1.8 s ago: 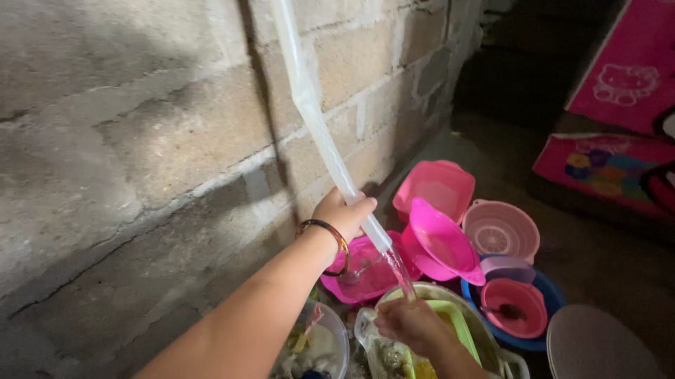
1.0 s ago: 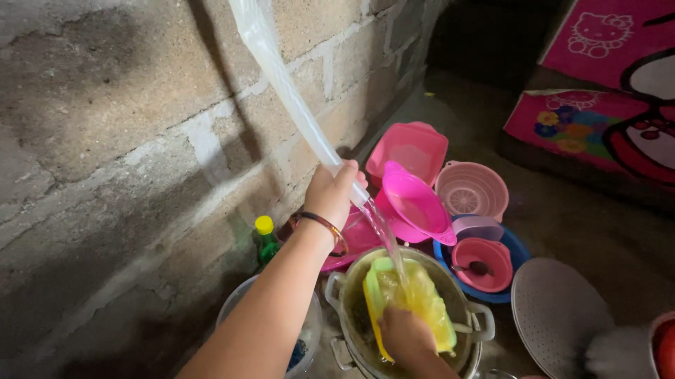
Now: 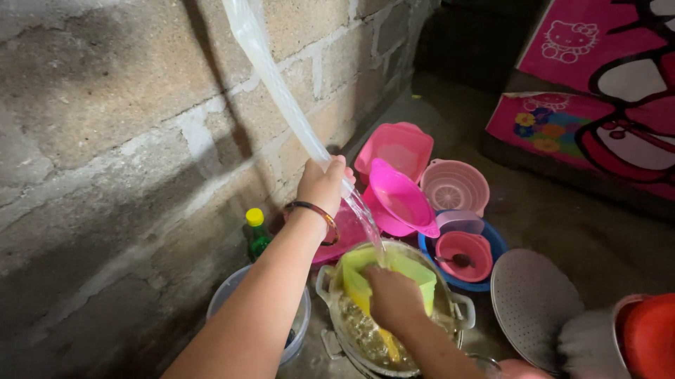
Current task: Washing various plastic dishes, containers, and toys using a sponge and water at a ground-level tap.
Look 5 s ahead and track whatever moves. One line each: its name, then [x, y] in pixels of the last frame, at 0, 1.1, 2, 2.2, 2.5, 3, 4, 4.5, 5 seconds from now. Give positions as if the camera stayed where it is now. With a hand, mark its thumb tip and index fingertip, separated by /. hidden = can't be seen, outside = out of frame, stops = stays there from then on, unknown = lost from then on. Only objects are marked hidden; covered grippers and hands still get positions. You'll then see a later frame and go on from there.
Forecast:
translucent white hose: [272, 79] [282, 79] [266, 66] [272, 72] stops
light green rectangular container: [388, 282] [417, 299] stops
clear glass mug: [481, 367] [481, 367] [480, 241] [373, 221] [363, 214] [358, 212] hidden hidden [286, 205]
left hand: [341, 159]/[341, 160] [346, 159]/[346, 159] [340, 175]/[343, 163] [333, 186]/[339, 200] [371, 219]/[352, 199] [356, 184]/[351, 196] unknown
right hand: [374, 296]/[374, 280] [468, 295]/[472, 300] [468, 243]/[505, 233] [394, 215]/[388, 215] [383, 218]/[363, 212] [376, 205]/[362, 209] outside outside outside

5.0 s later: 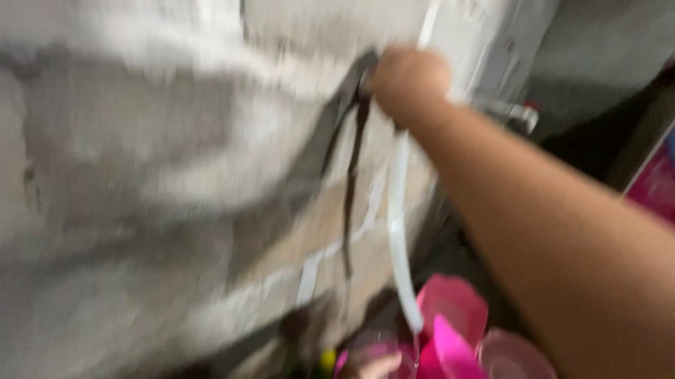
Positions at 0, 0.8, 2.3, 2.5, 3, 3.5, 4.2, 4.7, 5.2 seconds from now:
clear glass mug: [373, 352] outside outside outside outside outside outside outside outside
left hand: [408, 368]/[395, 361] outside [332, 353]/[342, 370] [326, 350]/[341, 362] [440, 375]/outside outside outside outside outside
right hand: [375, 73]/[392, 71] outside outside outside outside outside outside outside outside

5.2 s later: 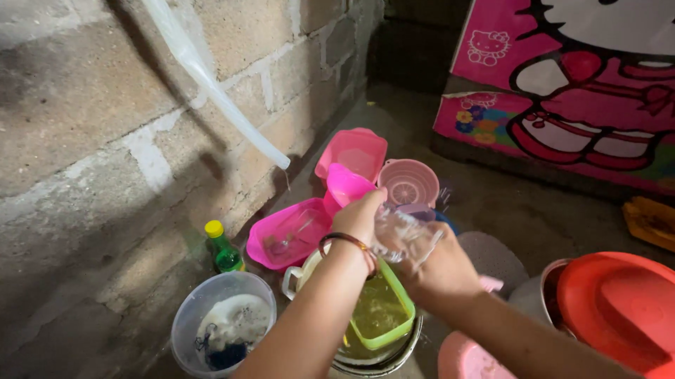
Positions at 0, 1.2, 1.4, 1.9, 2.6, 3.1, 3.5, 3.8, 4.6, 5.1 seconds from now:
clear glass mug: [403, 236] [427, 223] [420, 225] [441, 243] [396, 213] [392, 201] [366, 199] [381, 193] [407, 211] [412, 210]
yellow sponge with pink handle: hidden [427, 184] [437, 195] [428, 193] [393, 198] [455, 163] [406, 202] [391, 208] [397, 213] [401, 213]
left hand: [378, 189]/[382, 200] [445, 241]/[423, 199] [444, 254]/[418, 201] [450, 264]/[432, 222] [394, 176]/[395, 176] [380, 160]/[395, 170] [339, 168]/[363, 171] [360, 164]/[372, 170] [392, 173]/[395, 179] [385, 165]/[388, 170]
right hand: [390, 260]/[374, 228] [428, 188]/[434, 178] [418, 199]/[419, 191] [410, 203]/[418, 201] [414, 202]/[409, 168] [454, 189]/[453, 169] [414, 231]/[407, 210] [398, 241]/[380, 208] [398, 253]/[380, 221] [394, 243]/[378, 206]

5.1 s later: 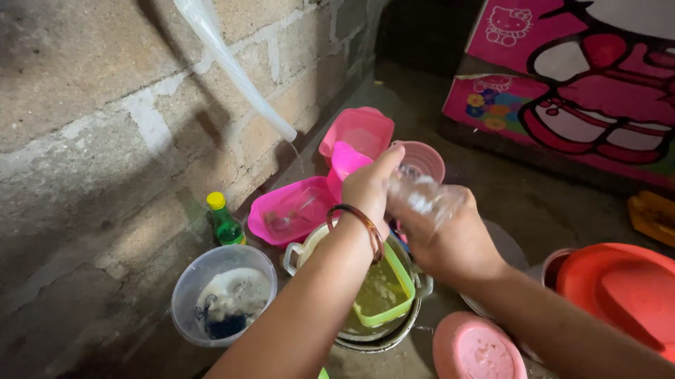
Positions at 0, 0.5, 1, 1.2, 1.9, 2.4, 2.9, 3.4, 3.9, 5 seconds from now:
clear glass mug: [420, 200] [412, 192] [397, 188] [430, 223] [429, 218] [423, 227] [427, 218] [411, 236] [442, 320] [442, 320]
yellow sponge with pink handle: [411, 200] [390, 177] [472, 163] [427, 193] [449, 193] [421, 210] [443, 209] [454, 222] [487, 278] [485, 296]
green water dipper with yellow duck: [323, 374] [323, 374] [323, 374] [323, 374] [323, 374] [323, 374] [323, 374] [323, 374] [323, 374] [419, 338]
left hand: [397, 150]/[400, 156] [421, 167]/[418, 171] [382, 147]/[394, 162] [403, 162]/[430, 183] [399, 164]/[437, 181] [459, 249]/[442, 205] [449, 251]/[423, 188] [411, 207]/[417, 205] [418, 342]/[405, 338] [407, 295]/[406, 289]
right hand: [402, 231]/[388, 192] [413, 236]/[395, 202] [461, 182]/[458, 156] [418, 199]/[430, 179] [433, 206]/[442, 194] [430, 207]/[427, 196] [430, 220]/[429, 196] [440, 234]/[429, 218] [483, 289]/[483, 289] [473, 281]/[476, 286]

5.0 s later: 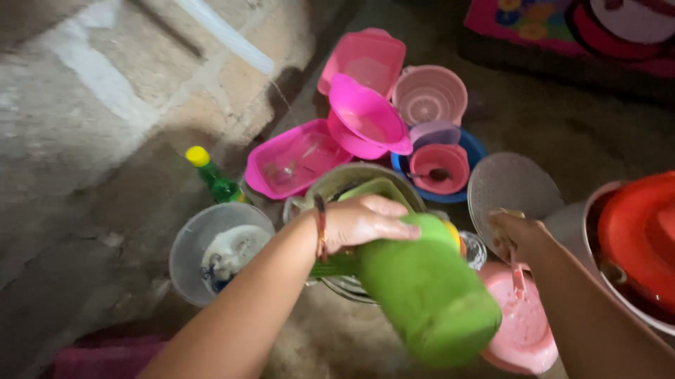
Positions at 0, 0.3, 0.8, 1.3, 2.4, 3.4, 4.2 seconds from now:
yellow sponge with pink handle: [504, 230] [462, 181] [228, 228] [271, 244] hidden hidden hidden
green water dipper with yellow duck: [424, 286] [336, 178] [174, 138] [167, 136] [127, 110] [234, 136] [373, 129]
dark blue mesh scrubber: [218, 282] [218, 282] [218, 282] hidden [165, 237] [44, 95] outside
left hand: [415, 236]/[414, 229] [324, 160]/[339, 147] [125, 115]/[147, 114] [149, 121]/[167, 119] [76, 85]/[106, 83] [198, 95]/[221, 85] [351, 74]/[388, 84]
right hand: [492, 215]/[495, 220] [460, 182]/[469, 183] [219, 227]/[218, 218] [235, 281]/[234, 283] [170, 201]/[175, 201] [75, 1]/outside [416, 51]/[437, 38]

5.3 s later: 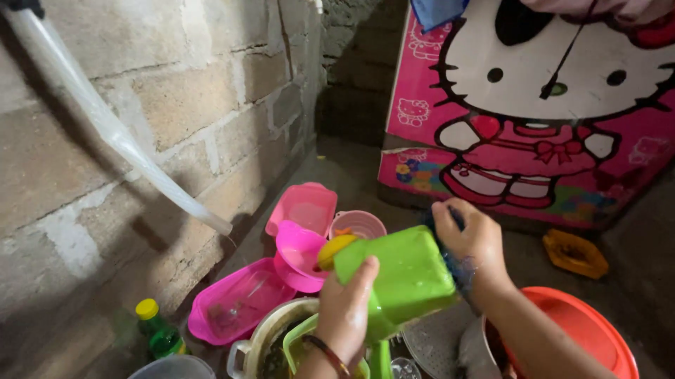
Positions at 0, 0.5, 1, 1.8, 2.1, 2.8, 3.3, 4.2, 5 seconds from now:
green water dipper with yellow duck: [397, 278] [374, 280] [351, 285] [403, 355] [393, 330] [387, 310] [370, 363] [362, 335] [356, 357]
dark blue mesh scrubber: [454, 247] [419, 250] [413, 291] [423, 280] [456, 244] [398, 289] [427, 311] [354, 270] [367, 285]
left hand: [368, 258]/[377, 255] [360, 266]/[369, 262] [398, 316]/[386, 313] [394, 324]/[391, 259] [368, 290]/[373, 264] [366, 298]/[348, 245] [411, 347]/[377, 258] [378, 281]/[347, 262] [394, 325]/[363, 285]
right hand: [429, 207]/[436, 209] [407, 233]/[418, 232] [406, 239]/[391, 249] [402, 295]/[401, 280] [449, 222]/[440, 217] [396, 254]/[388, 245] [399, 251]/[384, 263] [376, 266]/[379, 255] [381, 306]/[376, 295]

